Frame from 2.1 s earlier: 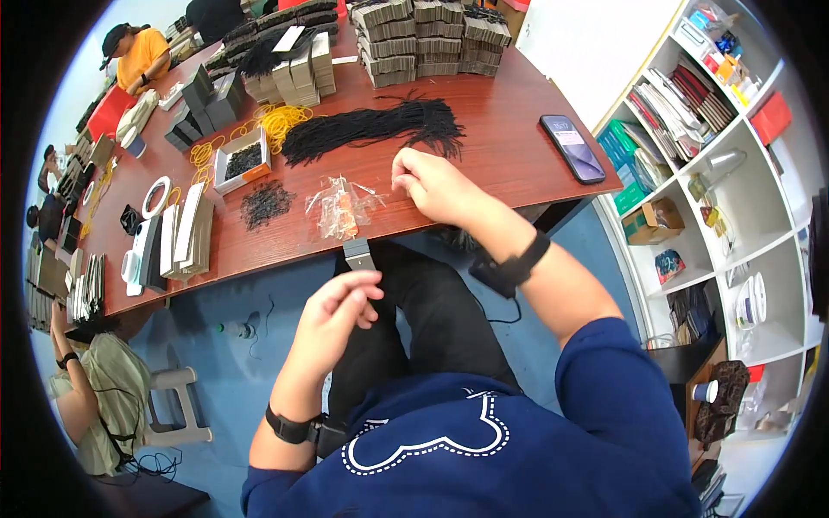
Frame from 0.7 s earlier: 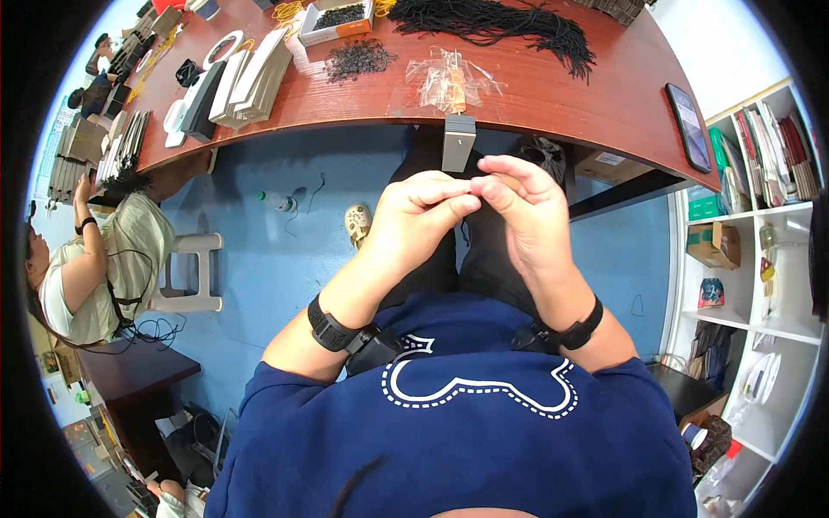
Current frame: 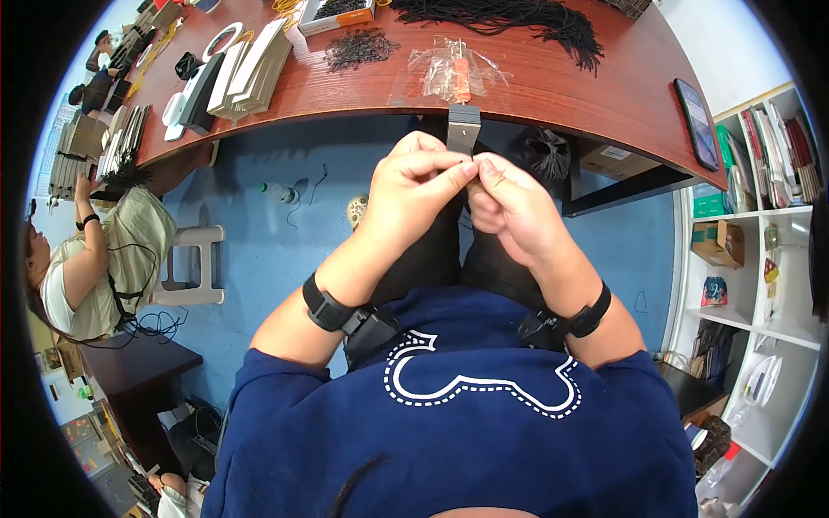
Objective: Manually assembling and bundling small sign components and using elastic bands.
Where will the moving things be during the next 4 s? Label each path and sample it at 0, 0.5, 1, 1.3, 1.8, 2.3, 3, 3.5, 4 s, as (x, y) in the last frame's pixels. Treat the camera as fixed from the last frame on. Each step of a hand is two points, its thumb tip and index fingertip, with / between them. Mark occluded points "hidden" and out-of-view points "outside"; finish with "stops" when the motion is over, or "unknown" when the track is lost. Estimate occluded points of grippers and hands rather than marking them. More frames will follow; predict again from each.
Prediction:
black cord: (469, 175) (471, 167) (466, 177) (472, 193) (476, 188) (480, 165) (480, 164) (478, 168) (476, 173)
small black safety pin: hidden hidden hidden hidden hidden (342, 55) (471, 168) (475, 170) (473, 174)
left hand: (468, 166)/(470, 160) (460, 169)/(474, 155) (457, 174)/(460, 175) (345, 78)/(335, 75) (330, 68)/(321, 69) (345, 63)/(340, 58) (465, 171)/(445, 167) (467, 175)/(449, 174) (463, 180)/(453, 177)
right hand: (490, 150)/(469, 162) (481, 177)/(480, 189) (467, 184)/(470, 191) (479, 191)/(483, 195) (481, 190)/(484, 195) (485, 168)/(487, 170) (479, 172)/(490, 182) (479, 172)/(486, 183) (482, 176)/(485, 187)

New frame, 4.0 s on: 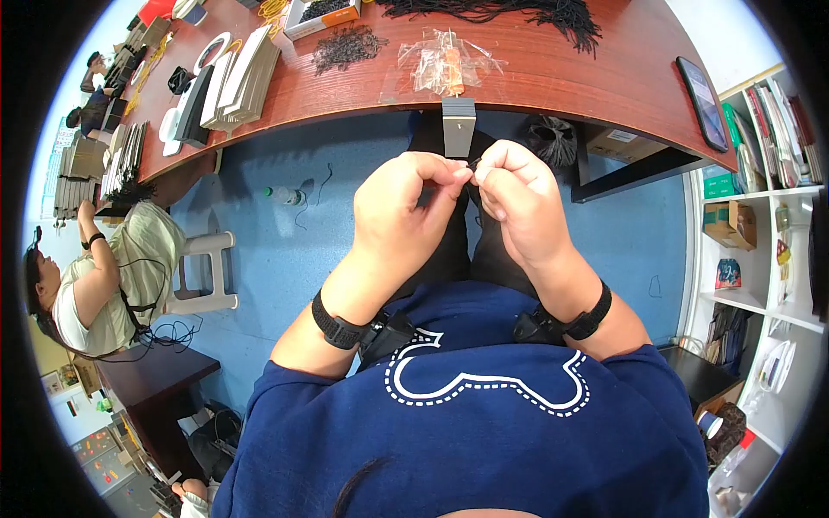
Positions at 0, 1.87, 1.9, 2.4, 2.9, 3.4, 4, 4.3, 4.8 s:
black cord: (473, 168) (457, 181) (460, 178) (448, 207) (453, 221) (458, 190) (458, 185) (480, 189) (485, 184)
small black safety pin: (470, 170) (454, 177) (454, 178) (455, 182) (455, 187) (455, 191) (456, 186) (456, 187) hidden
left hand: (461, 176)/(449, 174) (438, 158)/(442, 166) (446, 170)/(446, 176) (457, 208)/(459, 215) (458, 224)/(453, 228) (452, 200)/(450, 197) (456, 193)/(457, 188) stops
right hand: (480, 171)/(483, 183) (475, 193)/(476, 185) (474, 190)/(476, 182) (466, 206)/(464, 198) (463, 218)/(460, 213) (471, 197)/(474, 192) (477, 203)/(471, 194) (473, 200)/(468, 186) (474, 188)/(478, 182)

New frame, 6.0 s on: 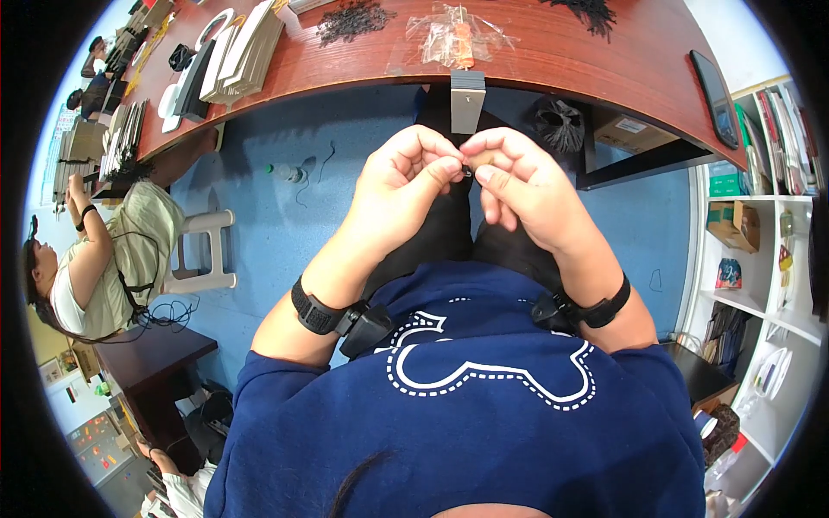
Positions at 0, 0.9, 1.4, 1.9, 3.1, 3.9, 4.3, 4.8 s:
black cord: (468, 171) (466, 163) (478, 114) (478, 117) hidden (477, 147) (466, 166) (451, 191)
gray and white hang tag: (466, 110) (466, 110) (466, 110) (470, 111) (489, 119) (488, 160) (485, 192) (483, 225)
small black safety pin: (464, 168) (440, 156) hidden hidden hidden hidden hidden hidden
left hand: (456, 161)/(455, 157) (439, 160)/(439, 158) (458, 173)/(458, 176) (451, 132)/(451, 94) (477, 143)/(475, 130) (473, 129)/(482, 133) (478, 193)/(490, 176) (439, 160)/(436, 165)
right hand: (477, 170)/(470, 154) (489, 167)/(482, 168) (479, 125)/(468, 117) (481, 131)/(489, 105) (488, 134)/(483, 150) (481, 155)/(491, 171) (460, 187)/(476, 164) (469, 182)/(468, 202)

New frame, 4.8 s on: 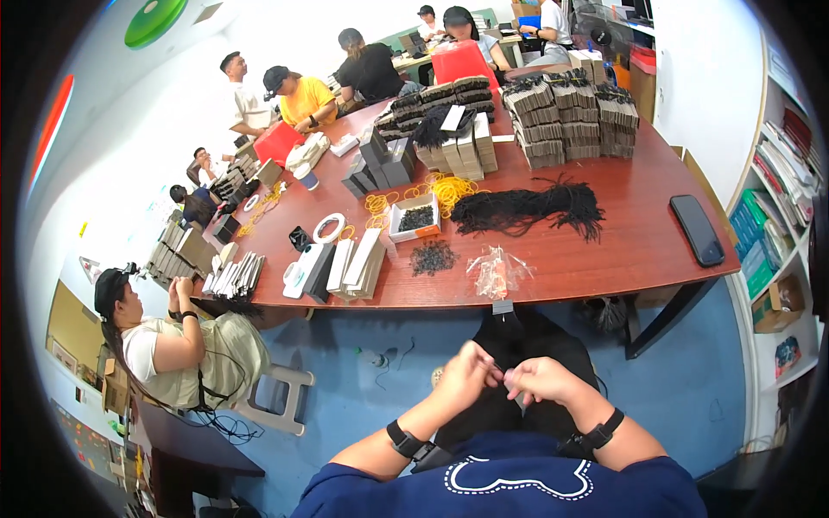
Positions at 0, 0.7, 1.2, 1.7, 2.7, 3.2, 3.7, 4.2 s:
black cord: (503, 377) (583, 282) (631, 204) stops
gray and white hang tag: (521, 398) (630, 225) (650, 231) stops
gray and white hang tag: hidden (345, 248) (409, 288) (503, 330) (512, 326) (501, 321) stops
black cord: hidden hidden hidden hidden hidden hidden (531, 219) (520, 265)
left hand: (488, 355)/(486, 358) (361, 263)/(350, 253) (417, 302)/(413, 298) (502, 343)/(501, 344) (506, 337)/(506, 337) (477, 330)/(481, 325) (494, 311)/(507, 311) (513, 273)/(529, 280)
right hand: (509, 369)/(511, 383) (614, 234)/(630, 211) (519, 324)/(518, 313) (508, 331)/(511, 331) (535, 223)/(535, 220) (536, 216)/(538, 213) (534, 216)/(538, 214) (533, 262)/(534, 257)

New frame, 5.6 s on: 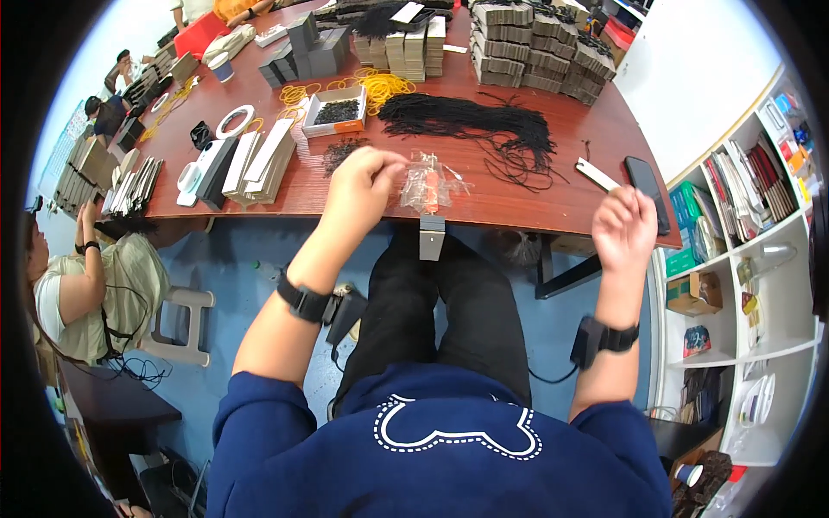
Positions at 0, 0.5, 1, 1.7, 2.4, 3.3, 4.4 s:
black cord: (505, 177) (440, 275) (436, 295) (431, 276) (437, 282) (445, 277) (446, 253)
left hand: (398, 167)/(399, 163) (422, 276)/(437, 257) (428, 293)/(429, 288) (422, 283)/(426, 260) (428, 277)/(429, 270) (330, 159)/(323, 157) (434, 255)/(415, 260)
right hand: (638, 191)/(636, 202) (470, 261)/(454, 290) (447, 276)/(439, 279) (437, 278)/(431, 285) (435, 282)/(430, 290) (442, 282)/(447, 283) (448, 259)/(456, 261)

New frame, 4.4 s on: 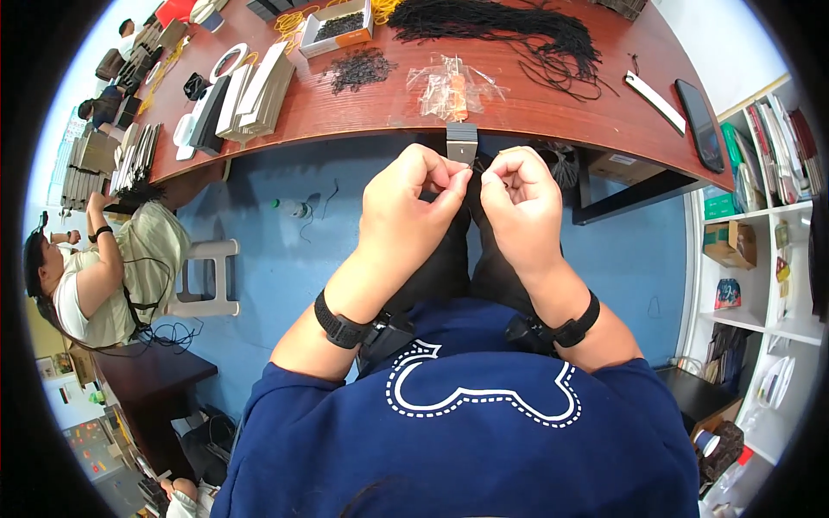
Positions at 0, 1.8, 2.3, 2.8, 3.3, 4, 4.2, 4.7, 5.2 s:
black cord: (479, 170) (461, 172) (458, 202) (448, 225) (454, 198) (454, 192) (451, 187) (474, 200) (472, 197)
small black safety pin: (470, 168) (458, 169) (456, 179) (453, 189) (451, 198) (452, 193) (448, 188) (458, 203) (458, 194)
left hand: (464, 172)/(441, 179) (457, 175)/(463, 169) (456, 201)/(456, 197) (453, 225)/(455, 228) (449, 207)/(447, 209) (453, 200)/(454, 195) (452, 197)/(453, 192) (450, 205)/(445, 204) (451, 197)/(456, 190)
right hand: (482, 177)/(491, 179) (468, 179)/(460, 186) (464, 187)/(467, 184) (463, 222)/(454, 216) (457, 202)/(461, 201) (470, 206)/(465, 195) (476, 207)/(462, 192) (467, 207)/(468, 195) (468, 201)/(470, 192)

